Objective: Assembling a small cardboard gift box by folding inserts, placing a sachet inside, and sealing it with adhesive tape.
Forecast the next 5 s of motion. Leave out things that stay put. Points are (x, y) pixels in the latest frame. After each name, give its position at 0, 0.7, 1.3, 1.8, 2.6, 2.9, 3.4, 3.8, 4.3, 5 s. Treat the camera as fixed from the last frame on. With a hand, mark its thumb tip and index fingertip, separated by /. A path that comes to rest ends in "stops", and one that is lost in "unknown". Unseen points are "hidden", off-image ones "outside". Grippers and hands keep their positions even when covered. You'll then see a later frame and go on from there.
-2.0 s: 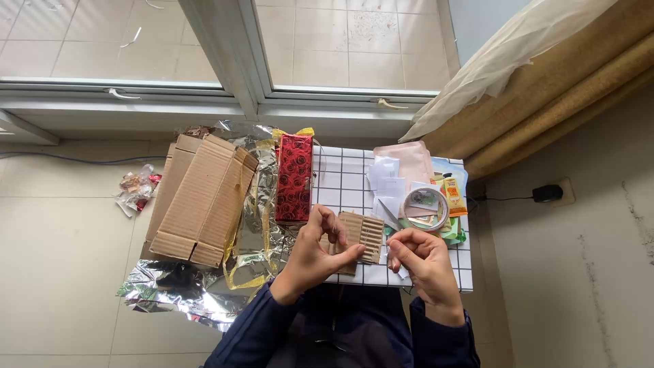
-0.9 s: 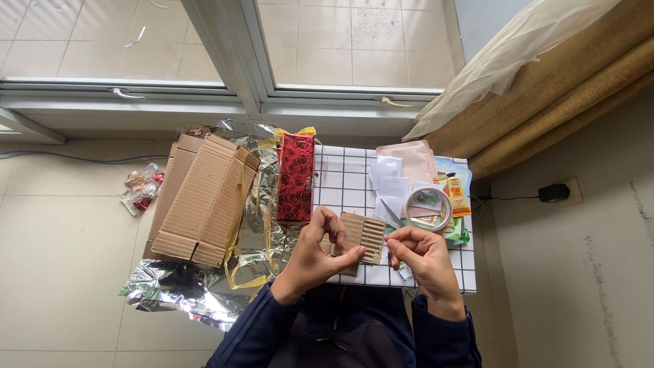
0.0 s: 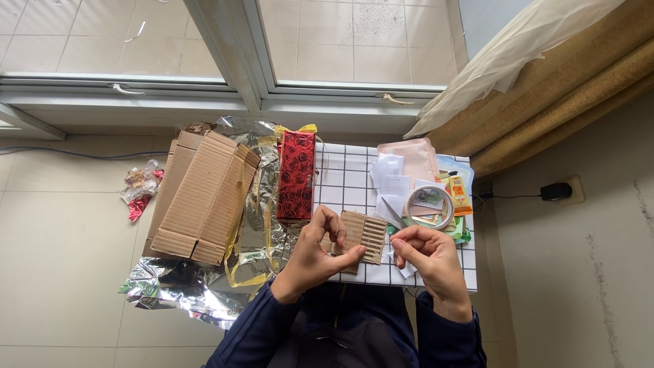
left hand: (363, 248)/(335, 235) (361, 248)/(336, 236) (361, 249)/(336, 237) (363, 247)/(336, 235) (363, 246)/(338, 235) (360, 243)/(336, 236) (361, 242)/(339, 236) (363, 245)/(338, 233) (360, 243)/(339, 235) (340, 231)/(335, 233)
right hand: (391, 243)/(391, 243) (384, 239)/(384, 236) (385, 238)/(390, 228) (381, 243)/(384, 234) (365, 258)/(370, 251) (365, 258)/(367, 254) (365, 254)/(362, 251) (367, 257)/(362, 253) (367, 258)/(360, 253) (364, 257)/(357, 251)

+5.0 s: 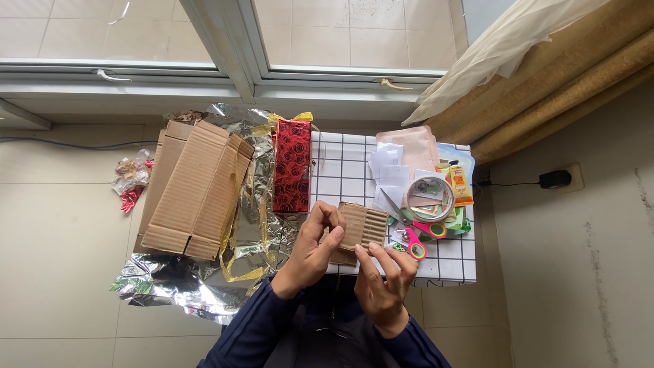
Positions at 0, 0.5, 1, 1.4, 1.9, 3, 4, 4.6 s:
left hand: (339, 227)/(333, 230) (339, 229)/(333, 231) (334, 228)/(327, 233) (330, 225)/(322, 234) (331, 223)/(322, 233) (332, 223)/(326, 237) (335, 226)/(323, 240) (323, 268)/(334, 211)

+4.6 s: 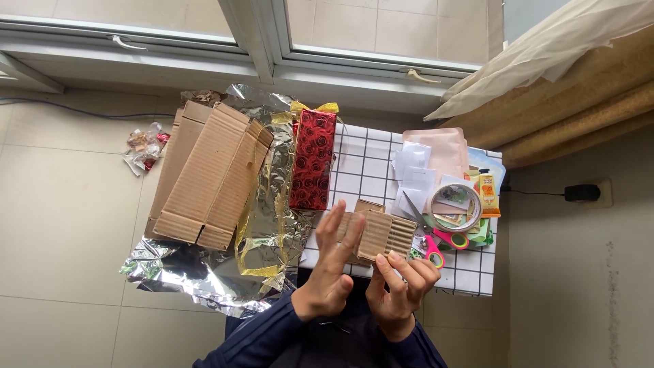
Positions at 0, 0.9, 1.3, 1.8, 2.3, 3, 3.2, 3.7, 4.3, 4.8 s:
left hand: (348, 282)/(362, 219) (348, 260)/(360, 208) (365, 244)/(377, 215) (381, 240)/(378, 216) (368, 227)/(382, 215) (379, 272)/(379, 228) (373, 274)/(362, 220) (375, 274)/(361, 218) (387, 242)/(387, 204) (377, 225)/(389, 214)
right hand: (381, 261)/(379, 260) (380, 264)/(380, 262) (401, 278)/(412, 265) (384, 268)/(392, 239) (382, 273)/(403, 238) (387, 274)/(404, 240) (377, 270)/(424, 238) (372, 270)/(417, 238) (394, 236)/(408, 200) (407, 233)/(403, 206)

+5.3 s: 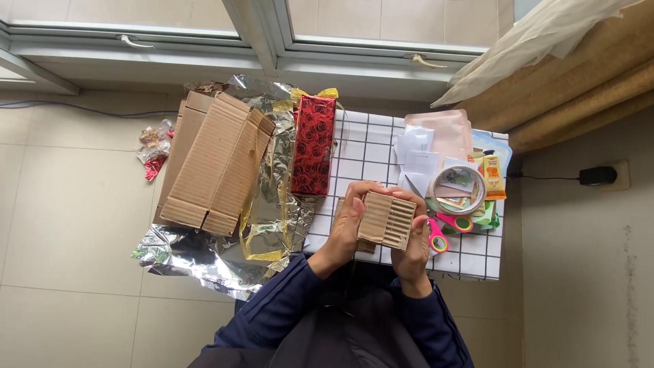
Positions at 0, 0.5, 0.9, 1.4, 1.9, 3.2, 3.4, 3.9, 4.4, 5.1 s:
small brown cardboard box: (386, 220) (384, 223) (386, 223) (385, 224) (385, 224) (388, 231) (389, 233) (383, 229) (379, 229) (363, 196)
left hand: (355, 199)/(384, 194) (347, 198)/(382, 185) (383, 212)/(394, 192) (360, 202)/(394, 193) (350, 198)/(383, 188) (386, 223)/(402, 196) (382, 223)/(402, 196) (337, 218)/(355, 194) (341, 233)/(361, 193) (352, 232)/(349, 167)
right hand: (431, 219)/(397, 195) (434, 219)/(398, 193) (391, 214)/(393, 200) (434, 226)/(401, 199) (428, 222)/(401, 201) (395, 222)/(394, 202) (402, 225)/(396, 201) (421, 257)/(412, 207) (373, 250)/(400, 204) (394, 223)/(399, 188)

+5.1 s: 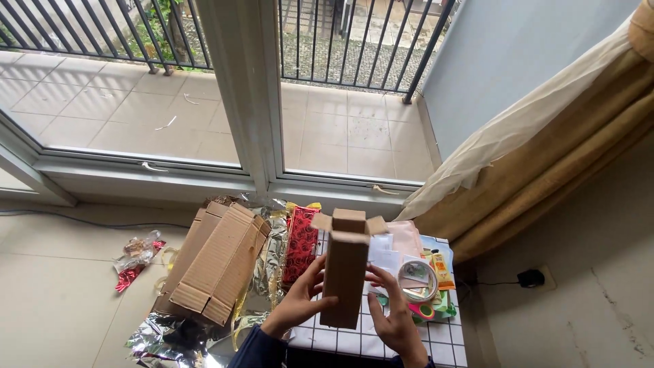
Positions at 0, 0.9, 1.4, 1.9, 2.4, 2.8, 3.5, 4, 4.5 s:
small brown cardboard box: (345, 272) (351, 285) (353, 262) stops
roll of adhesive tape: (417, 280) (417, 280) (417, 280) (417, 280) (416, 273) (416, 276) (393, 297) stops
left hand: (339, 299)/(334, 252) (345, 300)/(334, 259) (316, 284)/(320, 245) (349, 276)/(348, 246) (341, 347)/(326, 313) (409, 319)/(405, 298) (392, 307)/(388, 284) (408, 317)/(402, 289) (409, 316)/(406, 290)
right hand: (370, 295)/(371, 266) (353, 314)/(354, 295) (407, 281)/(405, 252) (350, 283)/(359, 248) (410, 298)/(408, 281) (415, 302)/(407, 291) (383, 320)/(379, 309) (416, 287)/(422, 275) (427, 287)/(427, 287)

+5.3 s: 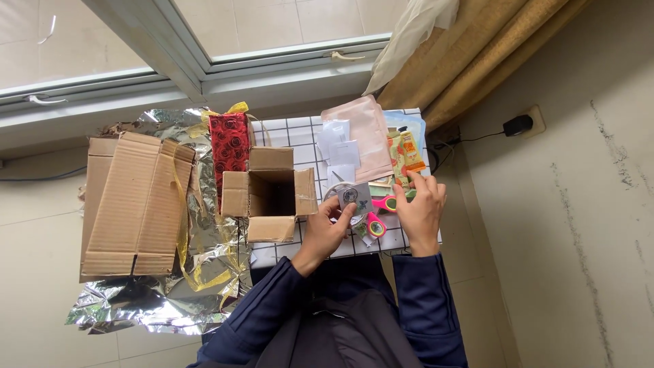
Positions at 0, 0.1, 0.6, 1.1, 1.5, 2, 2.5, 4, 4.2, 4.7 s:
slim yellow-green patterned sachet: (399, 163) (399, 164) (344, 174) (331, 173) stops
pink strawberry-print sachets: (360, 136) (360, 136) (360, 136) (360, 136) (357, 136) (392, 147) (431, 157) (413, 188) (410, 189) (399, 191)
left hand: (352, 206)/(353, 209) (355, 208)/(355, 209) (354, 206)/(353, 203) (348, 205)/(350, 205) (354, 211)/(349, 198) (362, 202)/(359, 181) (383, 201)/(385, 174) (354, 177)/(365, 158) (359, 180)/(370, 164) (366, 187)/(379, 183)
right hand: (396, 186)/(407, 174) (397, 187)/(407, 179) (369, 193)/(369, 198) (379, 161)/(394, 162) (377, 163)/(388, 166) (421, 165)/(425, 168) (442, 191)/(439, 193) (471, 202)/(476, 202) (461, 200)/(466, 198) (426, 199)/(432, 192)

